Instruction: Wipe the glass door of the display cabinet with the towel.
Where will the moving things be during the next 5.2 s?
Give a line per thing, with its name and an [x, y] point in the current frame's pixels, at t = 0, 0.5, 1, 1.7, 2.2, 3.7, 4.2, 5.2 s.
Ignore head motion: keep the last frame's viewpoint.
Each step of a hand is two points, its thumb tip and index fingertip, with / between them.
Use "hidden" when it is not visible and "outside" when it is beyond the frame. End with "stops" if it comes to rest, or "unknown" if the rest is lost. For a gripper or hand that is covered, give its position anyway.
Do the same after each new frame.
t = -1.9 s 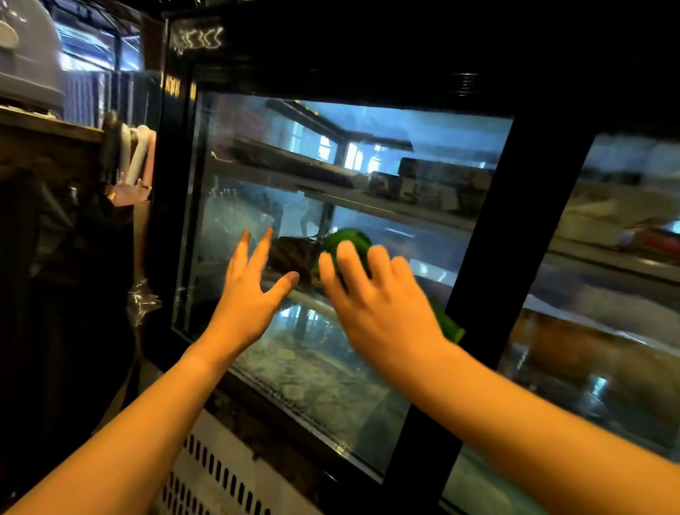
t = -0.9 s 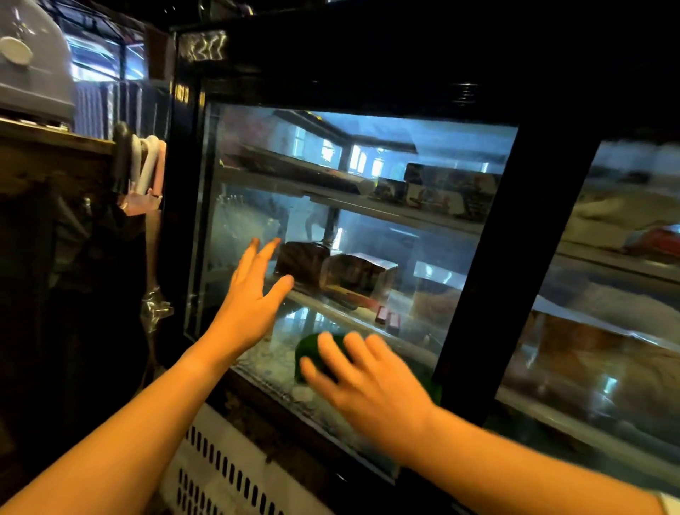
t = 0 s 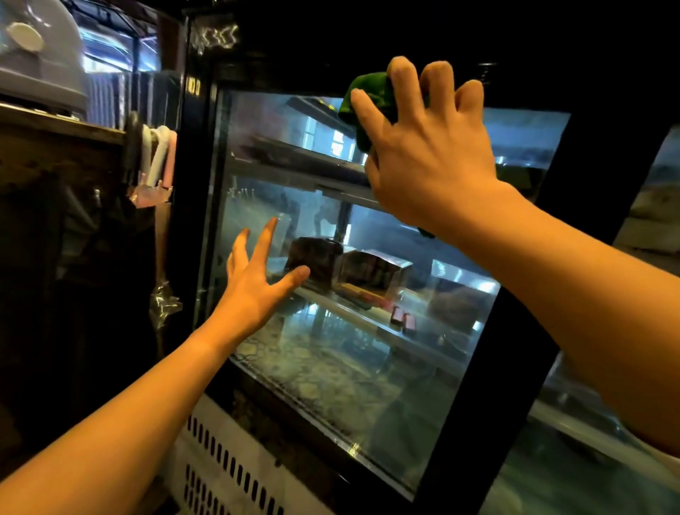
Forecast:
green towel: [378, 109] [318, 242] [295, 324] [292, 334] [282, 208] [240, 291] [249, 333] [280, 95]
left hand: [307, 265]/[277, 216] [245, 266]/[240, 240] [247, 272]/[242, 239] [232, 284]/[233, 249] [222, 286]/[238, 245] [199, 260]/[201, 227] [185, 256]/[189, 234] [218, 218]/[207, 191]
right hand: [374, 147]/[370, 79] [309, 271]/[294, 229] [287, 358]/[276, 313] [274, 362]/[263, 330] [279, 233]/[271, 203] [208, 314]/[202, 279] [202, 354]/[191, 328] [270, 129]/[257, 71]

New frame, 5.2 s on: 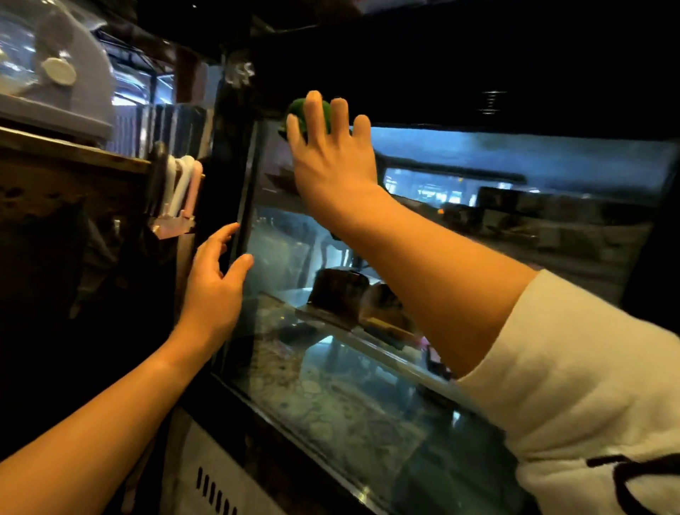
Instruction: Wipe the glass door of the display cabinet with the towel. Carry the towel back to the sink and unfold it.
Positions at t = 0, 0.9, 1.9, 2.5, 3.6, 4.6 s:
green towel: [324, 125] outside outside hidden outside hidden
left hand: [251, 253]/[238, 224] [607, 276]/[597, 214] outside outside outside unknown
right hand: [312, 161]/[301, 102] outside outside unknown

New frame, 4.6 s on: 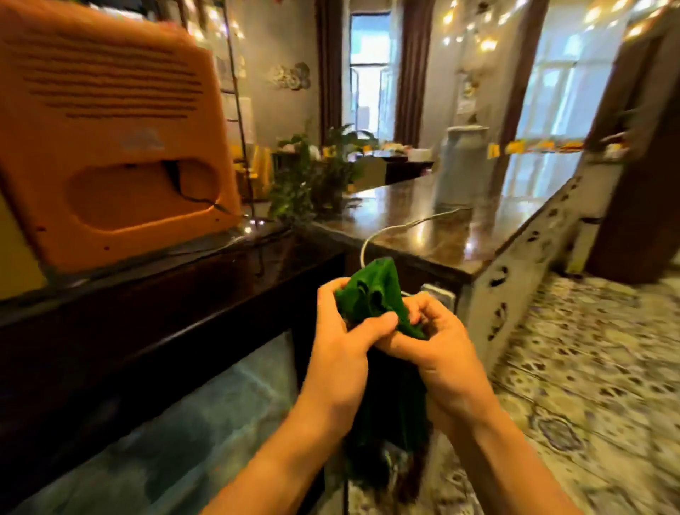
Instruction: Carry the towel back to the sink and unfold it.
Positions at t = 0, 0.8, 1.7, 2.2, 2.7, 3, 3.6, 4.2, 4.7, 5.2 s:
green towel: [385, 356] outside outside outside outside outside outside outside outside outside
left hand: [392, 323]/[369, 287] outside outside outside outside outside outside outside outside outside
right hand: [374, 341]/[414, 327] outside outside outside outside outside outside outside outside outside

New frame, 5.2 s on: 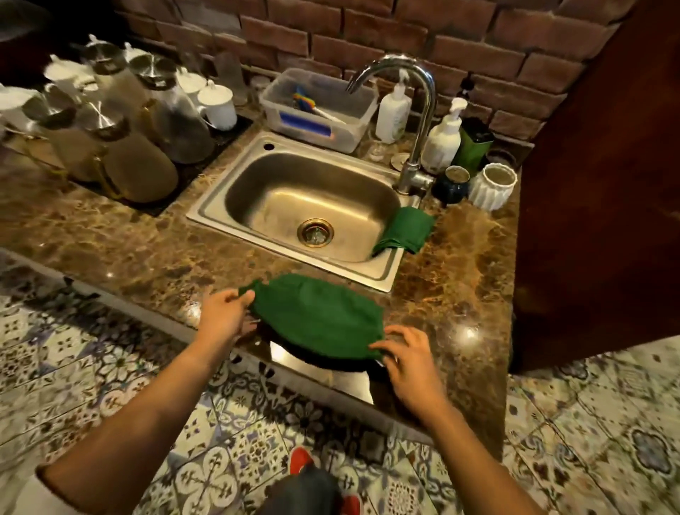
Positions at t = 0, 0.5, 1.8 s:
green towel: [317, 316] [309, 332] [312, 304]
left hand: [248, 296]/[250, 303] [278, 290]/[259, 288] [274, 283]/[276, 282]
right hand: [386, 357]/[372, 348] [358, 324]/[382, 336] [354, 318]/[360, 320]

